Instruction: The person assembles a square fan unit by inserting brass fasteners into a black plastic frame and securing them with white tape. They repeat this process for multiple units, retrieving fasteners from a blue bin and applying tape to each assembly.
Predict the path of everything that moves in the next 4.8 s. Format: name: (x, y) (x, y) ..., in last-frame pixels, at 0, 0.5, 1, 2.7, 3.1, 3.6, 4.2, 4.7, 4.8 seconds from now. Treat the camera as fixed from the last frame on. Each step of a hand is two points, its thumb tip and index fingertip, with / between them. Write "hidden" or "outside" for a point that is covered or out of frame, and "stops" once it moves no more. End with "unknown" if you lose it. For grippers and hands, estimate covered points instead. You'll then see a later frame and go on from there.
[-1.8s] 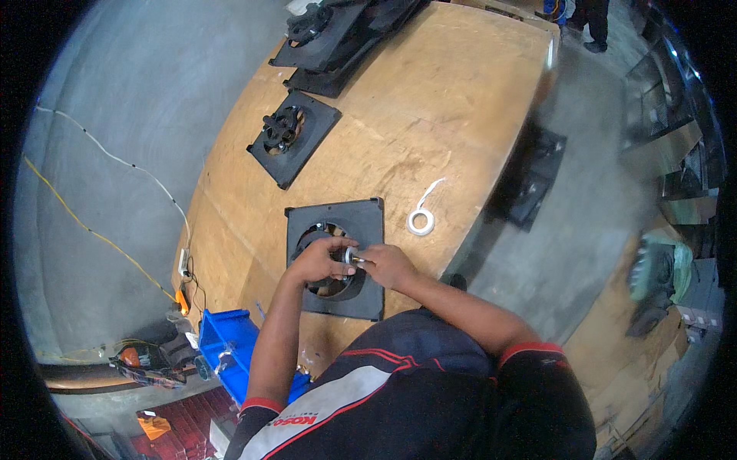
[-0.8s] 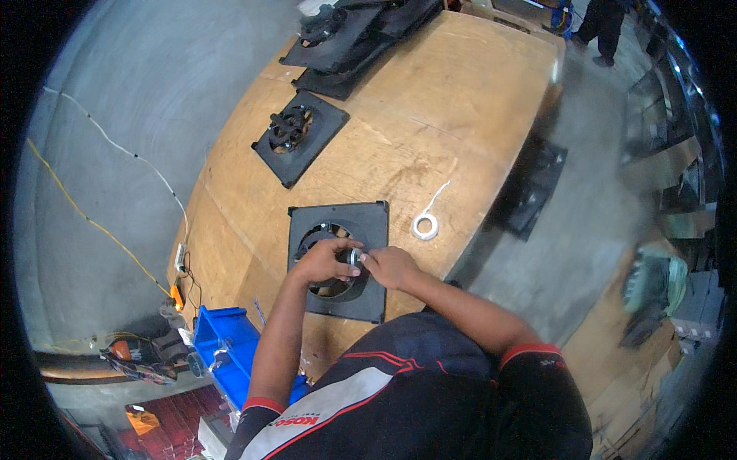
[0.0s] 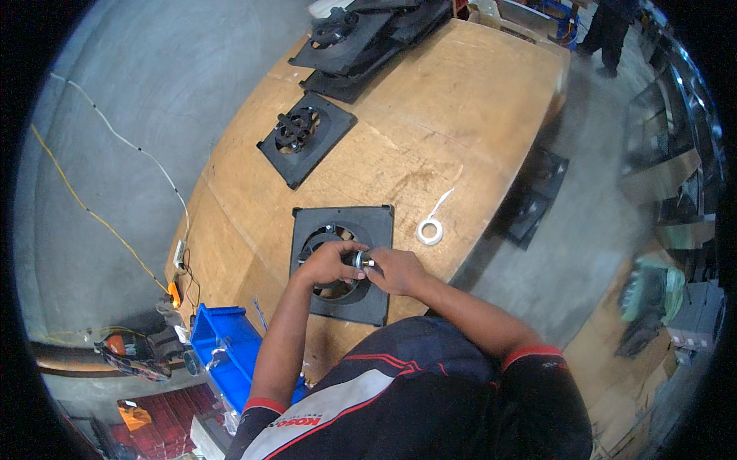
right hand: (366, 264)/(372, 259) (366, 265)/(373, 262) (366, 266)/(374, 261) (366, 265)/(374, 268) (367, 260)/(375, 263) (367, 262)/(372, 261) (378, 250)/(385, 259) (376, 257)/(384, 263) (372, 262)/(381, 263)

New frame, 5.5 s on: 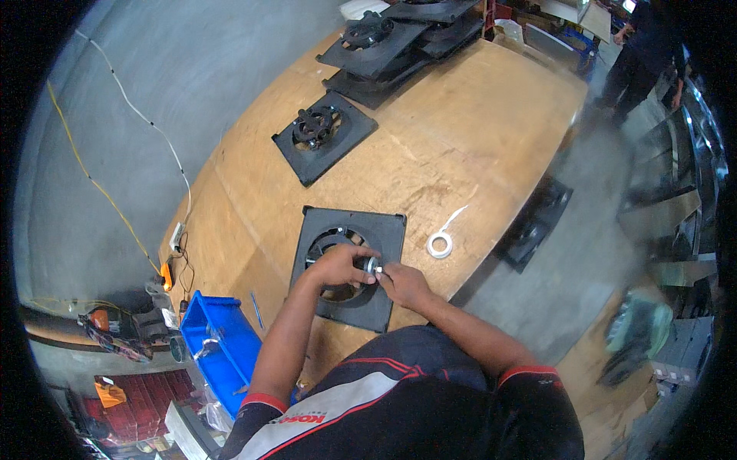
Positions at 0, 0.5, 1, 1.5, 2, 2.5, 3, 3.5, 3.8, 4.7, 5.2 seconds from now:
crumpled white tape strip: (379, 270) (383, 269) (380, 273) (382, 281) (388, 311) (336, 306) (322, 352) (317, 351) (327, 342) (338, 367) hidden
left hand: (372, 282)/(378, 258) (372, 282)/(378, 258) (372, 282)/(379, 257) (372, 282)/(379, 258) (373, 284)/(371, 257) (331, 312)/(344, 301) (313, 359)/(323, 353) (310, 350)/(318, 353) (326, 342)/(330, 347) (336, 366)/(343, 364) (337, 326)/(332, 318)
right hand: (379, 278)/(385, 275) (386, 277)/(389, 273) (381, 284)/(383, 284) (384, 289)/(388, 288) (391, 312)/(396, 310) (335, 317)/(342, 312) (323, 356)/(330, 347) (323, 339)/(325, 332) (344, 300)/(340, 290) (317, 345)/(312, 340) (347, 302)/(345, 295)

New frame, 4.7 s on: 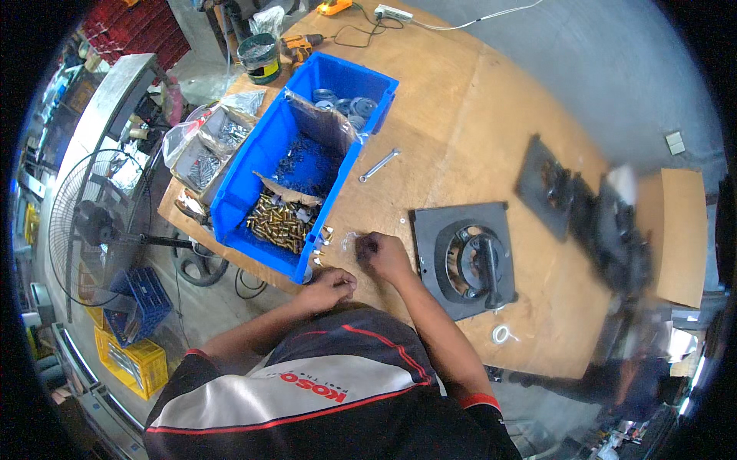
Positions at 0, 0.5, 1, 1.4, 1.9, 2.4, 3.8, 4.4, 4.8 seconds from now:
white tape roll: (500, 333) (500, 333) (500, 333) (500, 333) (500, 333) (501, 333) (531, 405) (539, 389) (549, 381)
short white tape end piece: (515, 338) (515, 338) (515, 338) (515, 338) (515, 338) (515, 338) (508, 358) (517, 334) (522, 312)
left hand: (355, 285)/(353, 285) (401, 269)/(404, 258) (401, 254)/(402, 247) (404, 251)/(404, 244) (372, 228)/(369, 221) (346, 223)/(357, 209) (524, 383)/(524, 382) (538, 362)/(535, 360) (544, 330)/(539, 327)
right hand: (367, 252)/(364, 240) (441, 279)/(443, 273) (442, 321)/(446, 312) (447, 317)/(449, 311) (461, 317)/(460, 311) (481, 324)/(485, 324) (518, 391)/(526, 387) (531, 370)/(530, 367) (531, 360)/(533, 357)

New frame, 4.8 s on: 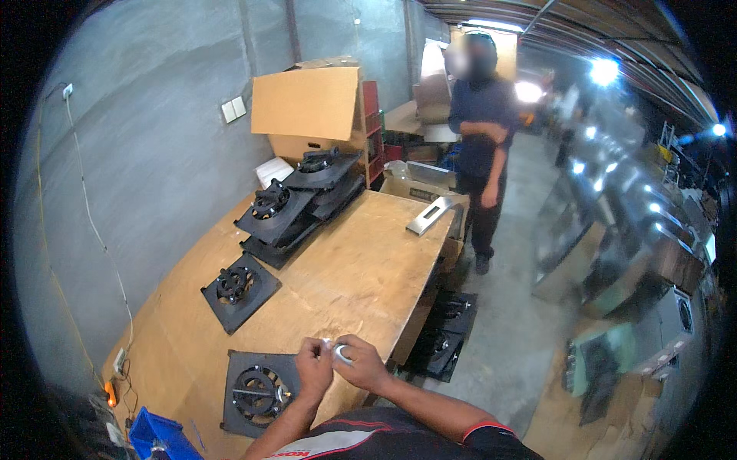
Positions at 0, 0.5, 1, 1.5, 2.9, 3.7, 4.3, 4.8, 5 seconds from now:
white tape roll: (343, 354) (370, 357) (391, 345) (374, 362) (318, 384) (307, 401) (308, 412) (303, 403) (311, 408)
short white tape end piece: (326, 343) (216, 432) outside hidden hidden hidden hidden hidden hidden
left hand: (316, 340)/(314, 345) (217, 442)/(215, 442) outside (220, 434)/(205, 420) (296, 384)/(292, 380) (290, 398)/(286, 392) (290, 397)/(284, 392) (288, 404)/(287, 395) (286, 409)/(289, 397)
right hand: (327, 369)/(330, 363) (351, 361)/(350, 362) (368, 348)/(366, 351) (350, 366)/(352, 365) (302, 387)/(302, 377) (298, 401)/(297, 391) (296, 398)/(295, 397) (294, 402)/(297, 395) (297, 403)/(306, 401)

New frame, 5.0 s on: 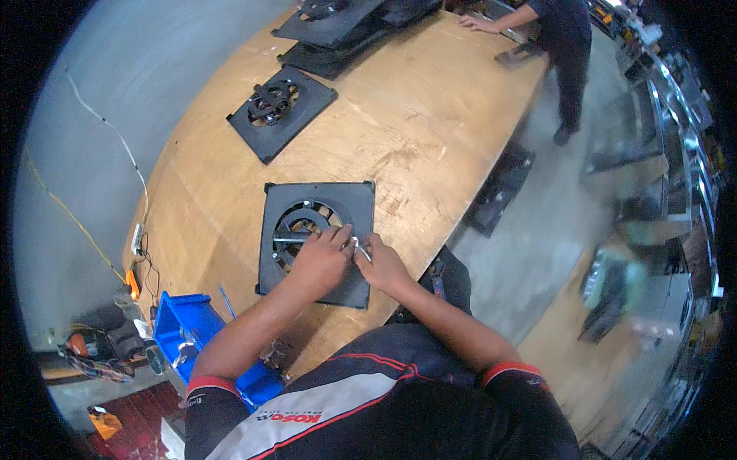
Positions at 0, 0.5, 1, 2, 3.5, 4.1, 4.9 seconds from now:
white tape roll: (363, 252) (359, 256) (362, 258) (379, 246) (376, 218) (376, 243) (369, 250)
left hand: (344, 260)/(349, 243) (344, 257)/(350, 240) (347, 256)/(350, 240) (370, 251)/(368, 235) (369, 242)/(365, 219) (365, 249)/(360, 234) (356, 243)/(357, 233)
right hand: (357, 250)/(365, 246) (359, 254)/(366, 252) (361, 257)/(364, 249) (376, 250)/(378, 227) (376, 233)/(375, 198) (373, 247)/(371, 221) (364, 256)/(366, 230)

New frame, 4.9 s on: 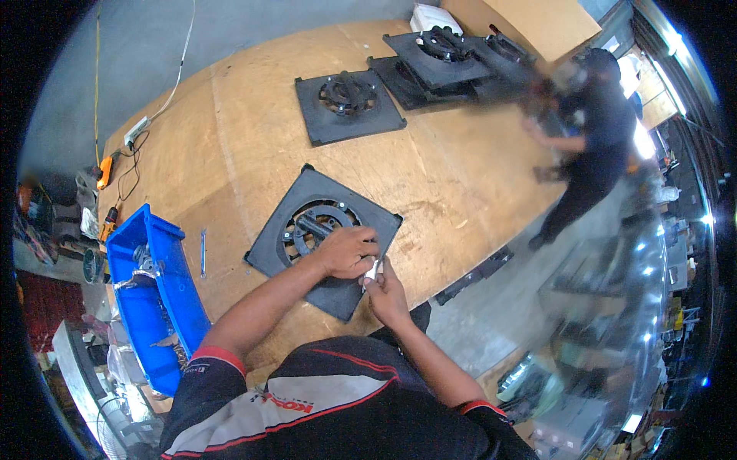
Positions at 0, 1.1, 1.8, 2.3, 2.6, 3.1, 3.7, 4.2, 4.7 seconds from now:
white tape roll: (372, 273) (388, 265) (386, 248) (376, 265) (372, 267) (376, 258) (381, 252) (375, 251) (359, 279)
right hand: (367, 276)/(377, 255) (390, 258)/(392, 237) (378, 257)/(391, 233) (373, 269)/(377, 252) (369, 264)/(369, 249) (375, 257)/(372, 250) (375, 253)/(378, 249) (371, 253)/(376, 251) (359, 260)/(360, 261)

